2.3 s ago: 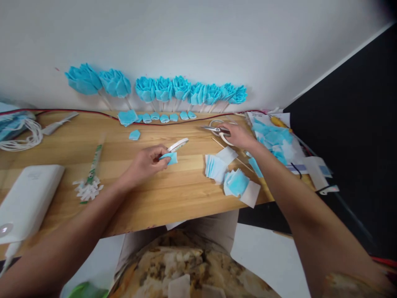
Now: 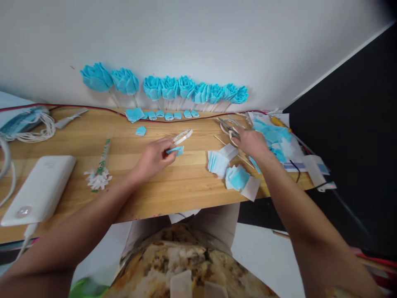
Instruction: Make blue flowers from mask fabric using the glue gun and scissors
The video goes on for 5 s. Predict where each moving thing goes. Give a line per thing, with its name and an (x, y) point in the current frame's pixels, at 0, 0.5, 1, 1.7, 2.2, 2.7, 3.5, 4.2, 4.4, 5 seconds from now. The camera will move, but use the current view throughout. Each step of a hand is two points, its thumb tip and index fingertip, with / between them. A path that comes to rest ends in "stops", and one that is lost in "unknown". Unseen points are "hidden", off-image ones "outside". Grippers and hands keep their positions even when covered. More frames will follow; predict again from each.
white-handled scissors: (230, 130) (238, 128) (227, 165) (211, 172) (211, 164) (212, 162) (215, 174) (224, 168) (228, 166) (239, 169)
thin white tape roll: (182, 137) (182, 134) (186, 134) (189, 137) (191, 146) (191, 145) (188, 140) (192, 144) (191, 143) (186, 137)
blue mask fabric petal piece: (177, 151) (176, 149) (177, 151) (179, 154) (182, 162) (182, 161) (178, 154) (181, 159) (180, 158) (177, 151)
left hand: (175, 152)/(172, 157) (176, 148)/(170, 154) (180, 151)/(173, 156) (182, 154)/(176, 158) (183, 161)/(179, 165) (184, 160)/(180, 164) (180, 156)/(174, 159) (183, 159)/(178, 163) (183, 158)/(177, 161) (178, 153)/(174, 157)
right hand: (234, 138)/(235, 130) (238, 135)/(238, 120) (238, 163)/(210, 160) (217, 167)/(194, 179) (219, 155)/(193, 169) (218, 153)/(194, 165) (226, 173)/(192, 180) (238, 157)/(205, 173) (245, 154)/(211, 169) (267, 163)/(222, 177)

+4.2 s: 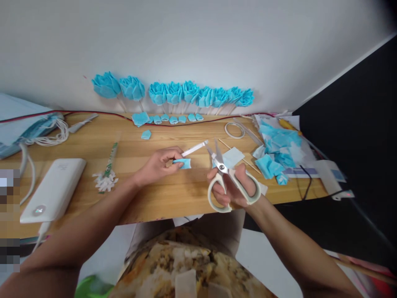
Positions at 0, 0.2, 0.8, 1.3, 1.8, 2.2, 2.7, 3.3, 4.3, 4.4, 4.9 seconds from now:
white-handled scissors: (226, 175) (230, 172) (241, 177) (219, 173) (217, 168) (217, 169) (212, 168) (213, 170) (194, 166) (195, 166) (189, 168)
thin white tape roll: (195, 148) (194, 148) (190, 141) (195, 147) (195, 148) (194, 149) (191, 150) (190, 145) (180, 135) (181, 136) (185, 140)
blue mask fabric petal piece: (184, 163) (183, 162) (180, 155) (184, 163) (185, 164) (184, 164) (182, 160) (181, 156) (172, 146) (172, 147) (174, 151)
left hand: (186, 163)/(181, 167) (186, 162)/(180, 166) (181, 157)/(177, 161) (185, 163)/(181, 167) (184, 164)/(182, 169) (183, 163)/(181, 168) (183, 162)/(177, 165) (181, 157)/(177, 161) (175, 147)/(169, 151) (175, 148)/(170, 151) (177, 152)/(171, 155)
right hand: (241, 163)/(208, 178) (248, 160)/(213, 174) (272, 170)/(224, 183) (233, 162)/(203, 177) (230, 155)/(202, 172) (228, 157)/(204, 170) (212, 166)/(195, 171) (230, 165)/(193, 173) (190, 161)/(188, 168) (191, 161)/(192, 172) (187, 165)/(186, 162)

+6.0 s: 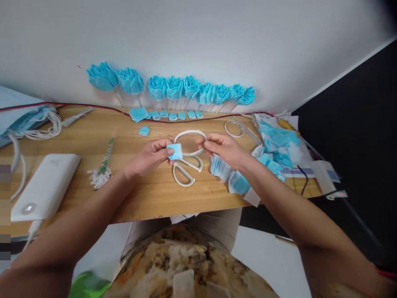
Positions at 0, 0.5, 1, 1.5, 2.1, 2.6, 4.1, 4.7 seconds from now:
thin white tape roll: (190, 143) (235, 127) (234, 128) (229, 127) stops
blue mask fabric petal piece: (176, 151) (169, 140) (168, 138) (153, 124) (154, 125) (155, 126) (172, 147) (172, 146)
left hand: (178, 150)/(173, 156) (172, 140)/(166, 145) (171, 138)/(164, 143) (155, 120)/(151, 131) (157, 121)/(151, 131) (157, 122)/(152, 131) (173, 146)/(169, 152) (173, 146)/(170, 150)
right hand: (202, 141)/(193, 142) (236, 132)/(238, 136) (230, 133)/(232, 135) (197, 143)/(194, 140) (168, 152)/(168, 154) (170, 152)/(170, 154) (181, 145)/(173, 147) (181, 145)/(172, 148)

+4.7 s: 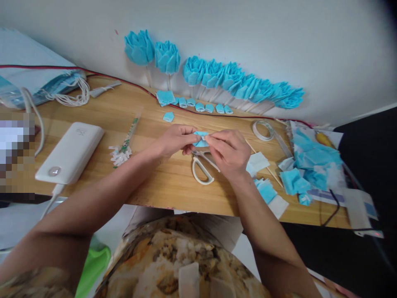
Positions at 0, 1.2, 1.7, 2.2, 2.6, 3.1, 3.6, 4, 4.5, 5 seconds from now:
blue mask fabric petal piece: (200, 139) (200, 139) (200, 140) (204, 140) (203, 130) (205, 132) (189, 109) (191, 111) (191, 114) (204, 138)
left hand: (200, 138)/(197, 143) (201, 138)/(197, 143) (198, 140)/(195, 144) (204, 135)/(197, 144) (206, 137)/(197, 138) (208, 137)/(198, 141) (190, 116)/(185, 124) (192, 117)/(189, 119) (192, 118)/(185, 126) (205, 142)/(200, 148)
right hand: (211, 140)/(201, 141) (209, 139)/(201, 140) (216, 135)/(206, 129) (206, 139)/(204, 125) (205, 138)/(203, 125) (207, 135)/(207, 125) (196, 143)/(190, 142) (189, 144)/(185, 145) (204, 130)/(202, 133) (221, 137)/(212, 136)

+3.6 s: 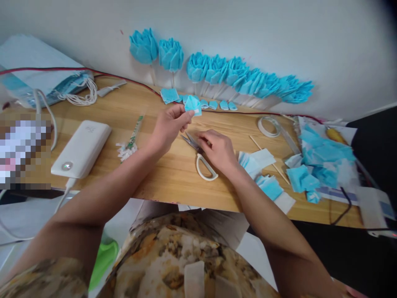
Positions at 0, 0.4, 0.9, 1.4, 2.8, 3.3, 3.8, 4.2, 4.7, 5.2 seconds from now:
blue mask fabric petal piece: (193, 105) (195, 107) (195, 110) (208, 134) (211, 137) (210, 138) (209, 137) (209, 134) (211, 137) (209, 140)
left hand: (194, 112)/(189, 120) (196, 114)/(194, 115) (196, 114)/(190, 122) (209, 137)/(205, 144) (211, 140)/(206, 147) (213, 141)/(207, 145) (210, 139)/(207, 143) (211, 137)/(206, 143) (218, 141)/(210, 143) (211, 143)/(202, 147)
right hand: (200, 139)/(194, 138) (193, 141)/(189, 142) (208, 126)/(207, 130) (225, 132)/(217, 132) (225, 135)/(217, 136) (222, 137)/(213, 136) (218, 142)/(209, 139) (224, 132)/(222, 121) (212, 141)/(212, 125) (213, 140)/(209, 128)

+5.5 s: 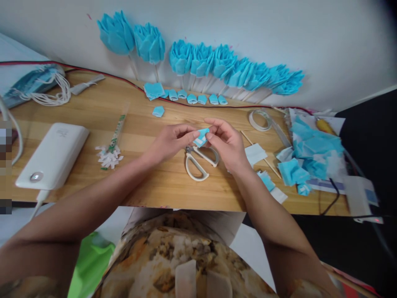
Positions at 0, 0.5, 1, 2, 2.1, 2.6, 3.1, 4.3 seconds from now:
blue mask fabric petal piece: (202, 137) (202, 143) (201, 130) (201, 140) (200, 134) (201, 133) (204, 124) (173, 114)
left hand: (205, 136)/(198, 140) (203, 142)/(195, 145) (200, 132)/(193, 136) (206, 138)/(195, 150) (205, 135)/(194, 149) (198, 138)/(192, 139) (183, 113)/(182, 126) (128, 78)/(142, 93)
right hand: (204, 135)/(203, 122) (201, 135)/(201, 122) (199, 138)/(199, 120) (201, 138)/(202, 137) (202, 136)/(204, 136) (204, 133)/(205, 129) (207, 124)/(211, 115) (176, 115)/(174, 106)

